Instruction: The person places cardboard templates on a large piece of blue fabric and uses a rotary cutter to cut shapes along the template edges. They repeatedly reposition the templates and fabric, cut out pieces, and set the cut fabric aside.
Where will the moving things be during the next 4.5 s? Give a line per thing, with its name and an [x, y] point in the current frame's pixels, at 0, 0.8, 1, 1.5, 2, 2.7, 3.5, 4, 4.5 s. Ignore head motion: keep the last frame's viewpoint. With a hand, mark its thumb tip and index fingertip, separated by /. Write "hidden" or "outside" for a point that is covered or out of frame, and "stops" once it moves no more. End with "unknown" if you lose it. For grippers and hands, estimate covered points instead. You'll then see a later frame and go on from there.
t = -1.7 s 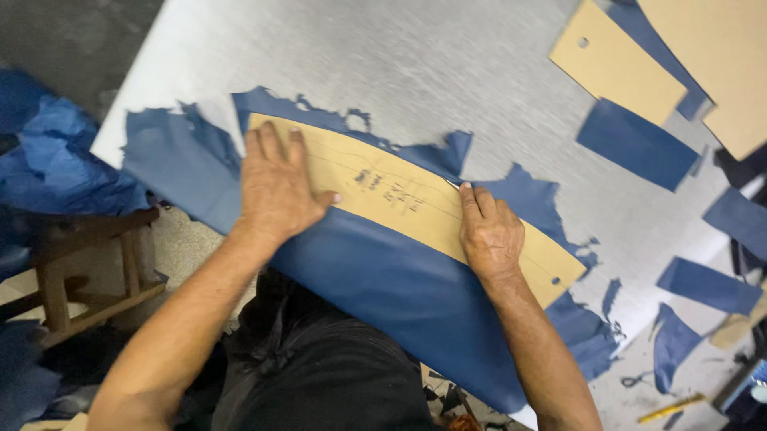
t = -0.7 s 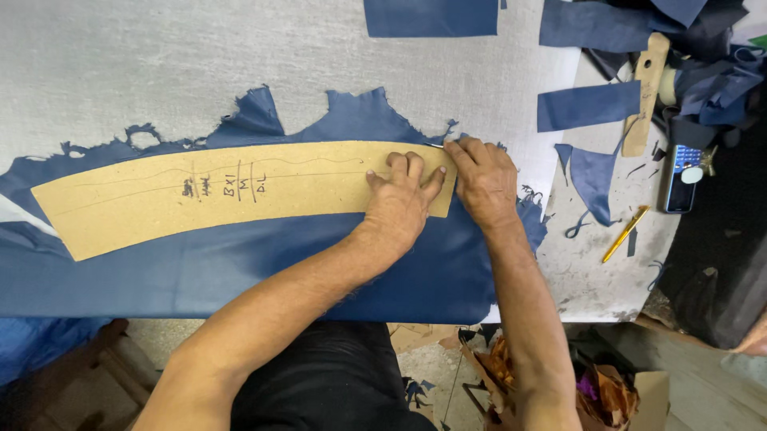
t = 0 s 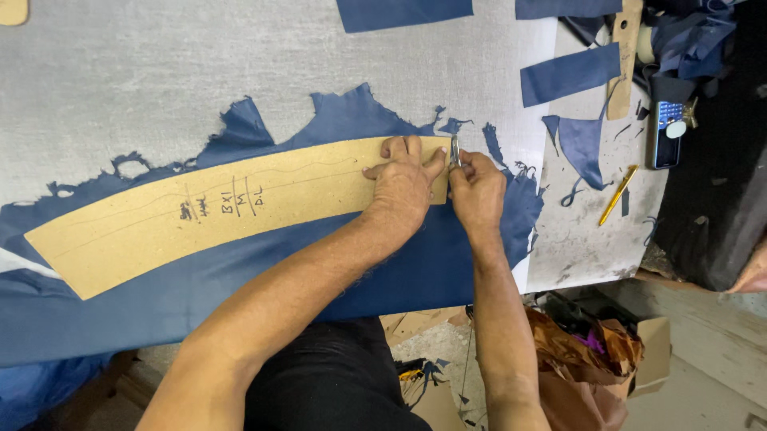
small metal cutting knife: [455, 153] [450, 219] [433, 215] [80, 242] [92, 269] [138, 260] [431, 195] hidden hidden
curved cardboard band template: [240, 198] [246, 185] [253, 173] [219, 187] [230, 177] [222, 187] [217, 185] [264, 188] hidden
left hand: [425, 194]/[440, 144] [424, 180]/[436, 141] [373, 185]/[383, 153] [136, 189]/[125, 183] [142, 180]/[158, 174] [96, 229]/[151, 184] [35, 249]/[93, 200] [78, 232]/[37, 207] [76, 220]/[58, 221]
right hand: [456, 166]/[459, 153] [453, 228]/[456, 220] [424, 230]/[430, 224] [77, 247]/[80, 238] [96, 279]/[101, 275] [177, 261]/[144, 248] [451, 204]/[444, 191] [462, 190]/[460, 189] unknown

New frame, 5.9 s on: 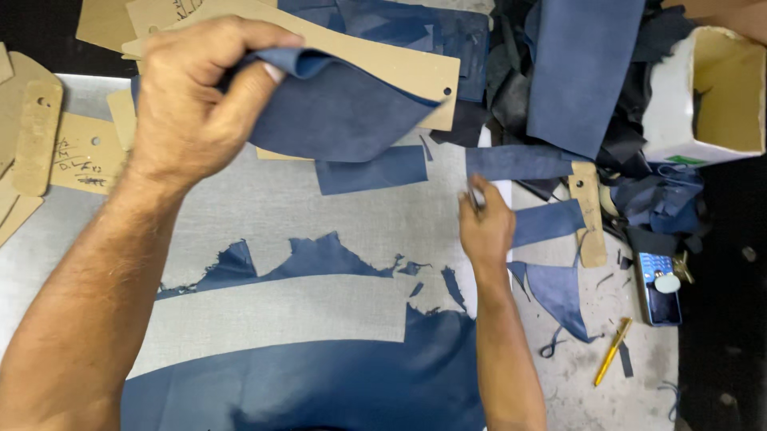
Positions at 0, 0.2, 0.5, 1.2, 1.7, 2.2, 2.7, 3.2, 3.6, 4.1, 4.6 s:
small metal cutting knife: [476, 198] [439, 95] [433, 124] [403, 251] [407, 249] [355, 256] [197, 374] [397, 409] outside [477, 338] [438, 245]
long tapered cardboard template with notch: [342, 50] [302, 22] [197, 7] [20, 195] stops
large blue fabric sheet: [300, 385] [300, 385] [300, 385] [300, 385] [300, 385] [300, 385] [300, 385] outside outside outside [184, 386]
curved blue fabric panel: [330, 108] [194, 50] [23, 41] outside outside stops
long ragged blue fabric scrap: [282, 266] [282, 266] [282, 266] [282, 266] [240, 269] [164, 262] [237, 324] hidden hidden hidden hidden
left hand: [267, 66]/[286, 53] [139, 26]/[157, 12] [28, 50]/[50, 39] [296, 74]/[292, 74] [295, 258]/[278, 252] [105, 302]/[100, 288] [184, 363]/[197, 351] [13, 380]/[2, 370] [53, 401]/[8, 395] [21, 401]/[17, 402] outside
right hand: [466, 200]/[478, 184] [431, 108]/[452, 90] [394, 133]/[389, 139] [405, 243]/[409, 234] [413, 246]/[415, 236] [345, 266]/[362, 260] [195, 384]/[203, 347] [387, 416]/[405, 405] outside/[369, 417] [460, 344]/[475, 331] [429, 254]/[438, 241]

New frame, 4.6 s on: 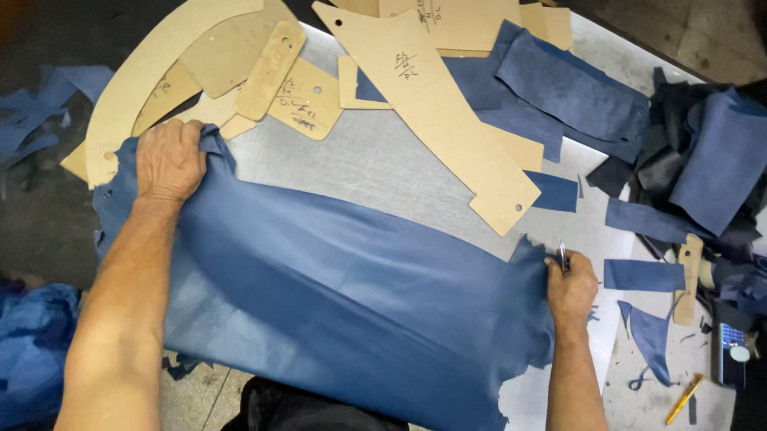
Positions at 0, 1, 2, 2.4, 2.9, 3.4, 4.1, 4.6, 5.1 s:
small metal cutting knife: [563, 257] [623, 252] [511, 315] [504, 331] [512, 320] [514, 322] [519, 317] [543, 309] [562, 299]
long tapered cardboard template with notch: [431, 108] [456, 182] [437, 256] [430, 253] [430, 245] [421, 249] [442, 251] [477, 263] [469, 259]
large blue fabric sheet: [342, 293] [335, 281] [371, 311] stops
left hand: [203, 146]/[199, 133] [247, 226]/[224, 186] [345, 285]/[343, 246] [352, 265]/[350, 234] [365, 258]/[360, 230] [370, 260]/[353, 231] [379, 264]/[367, 231] [383, 265]/[368, 229] [380, 264]/[373, 229]
right hand: [552, 262]/[564, 254] [597, 257]/[605, 258] [513, 325]/[529, 304] [511, 342]/[526, 318] [519, 325]/[534, 304] [514, 326]/[535, 306] [520, 322]/[537, 307] [530, 310]/[548, 301] [541, 303]/[560, 300]

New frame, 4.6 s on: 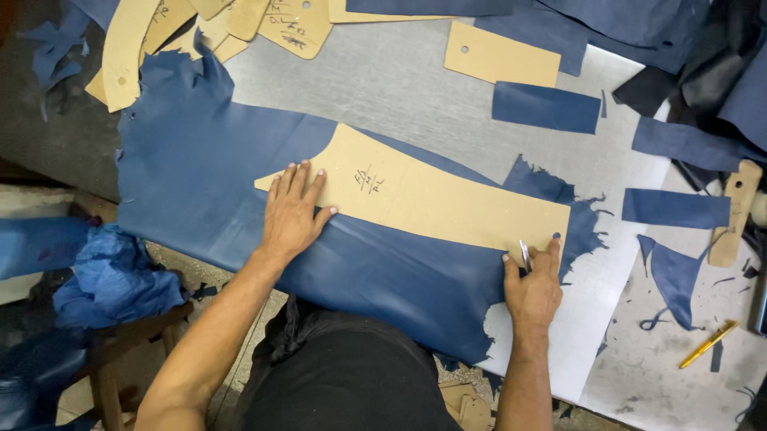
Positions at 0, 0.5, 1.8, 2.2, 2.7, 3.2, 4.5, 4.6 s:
small metal cutting knife: [525, 256] [552, 246] [467, 257] [592, 230] [597, 229] [603, 231] [539, 266] [539, 265]
long tapered cardboard template with notch: [413, 201] [406, 197] [369, 179] [350, 186] [406, 186] [422, 195] [420, 183] [410, 177]
large blue fabric sheet: [348, 257] [348, 257] [348, 257] [353, 256] [332, 245] [318, 247] [319, 264] [319, 264]
left hand: [336, 207]/[320, 169] [331, 206]/[320, 169] [288, 175]/[275, 132] [294, 169]/[284, 126] [498, 260]/[512, 223] [527, 269]/[538, 223] [274, 128]/[283, 118] [275, 117]/[285, 107]
right hand: [508, 257]/[533, 247] [527, 250]/[551, 247] [461, 253]/[490, 245] [582, 230]/[602, 231] [603, 227]/[610, 237] [593, 230]/[597, 235] [525, 258]/[547, 249] [529, 258]/[563, 250]

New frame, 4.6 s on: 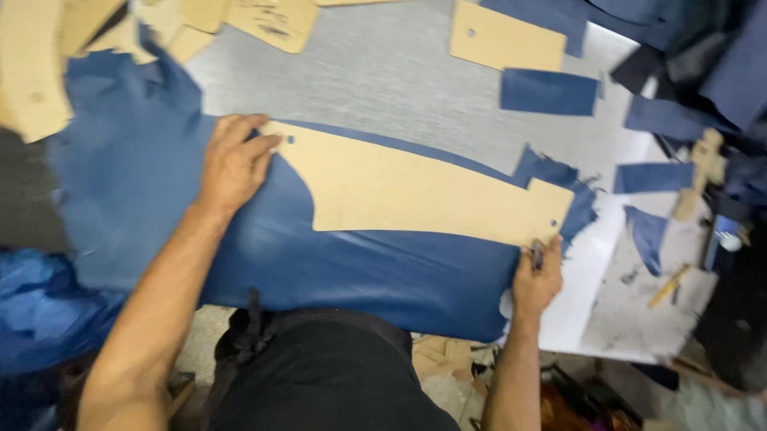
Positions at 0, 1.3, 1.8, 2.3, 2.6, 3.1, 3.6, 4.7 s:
small metal cutting knife: [537, 254] [387, 163] [262, 124] [327, 133] [472, 169] [524, 185] [567, 106] [538, 112]
long tapered cardboard template with notch: [413, 192] [377, 190] [406, 182] [433, 185] [396, 191] [384, 195] [387, 192] [387, 173]
thin blue fabric strip: hidden hidden hidden hidden [376, 150] [376, 150] [391, 146] [386, 129]
left hand: [268, 151]/[277, 140] [332, 203]/[278, 144] [341, 206]/[282, 143] [345, 206]/[287, 142] [340, 206]/[281, 141] [330, 207]/[274, 144] [338, 204]/[282, 141] [476, 148]/[475, 146]
right hand: [527, 249]/[557, 237] [400, 175]/[394, 160] [284, 133]/[271, 122] [347, 145]/[338, 133] [490, 184]/[479, 167] [547, 194]/[536, 182] [584, 123]/[580, 120] [550, 125]/[544, 110]

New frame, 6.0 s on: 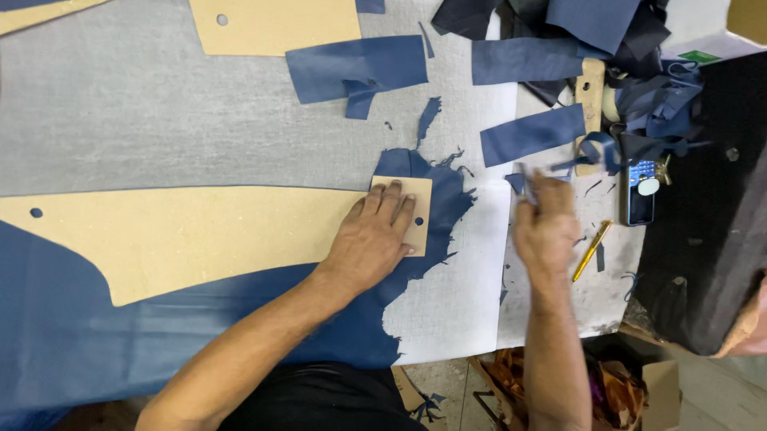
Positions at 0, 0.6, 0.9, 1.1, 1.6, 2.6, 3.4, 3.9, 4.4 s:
small metal cutting knife: [526, 186] [384, 171] [398, 170] [466, 190] [430, 196] hidden [324, 291] [1, 237] outside
long tapered cardboard template with notch: [210, 233] [216, 233] [211, 223] [212, 240] [207, 242] [208, 238] [248, 238] [175, 230] [155, 212]
small ragged blue fabric scrap: hidden hidden hidden [428, 191] [428, 191] [481, 364] hidden hidden hidden
left hand: [411, 249]/[411, 201] [414, 251]/[415, 207] [414, 249]/[420, 204] [413, 253]/[419, 206] [403, 242]/[413, 193] [398, 238]/[415, 191] [114, 236]/[133, 224] [98, 207]/[92, 194] [86, 199]/[113, 195]
right hand: [529, 198]/[541, 175] [410, 180]/[401, 166] [423, 196]/[410, 168] [477, 192]/[463, 178] [434, 213]/[437, 200] [500, 386]/[498, 381] [320, 311]/[328, 295] outside/[2, 235] outside

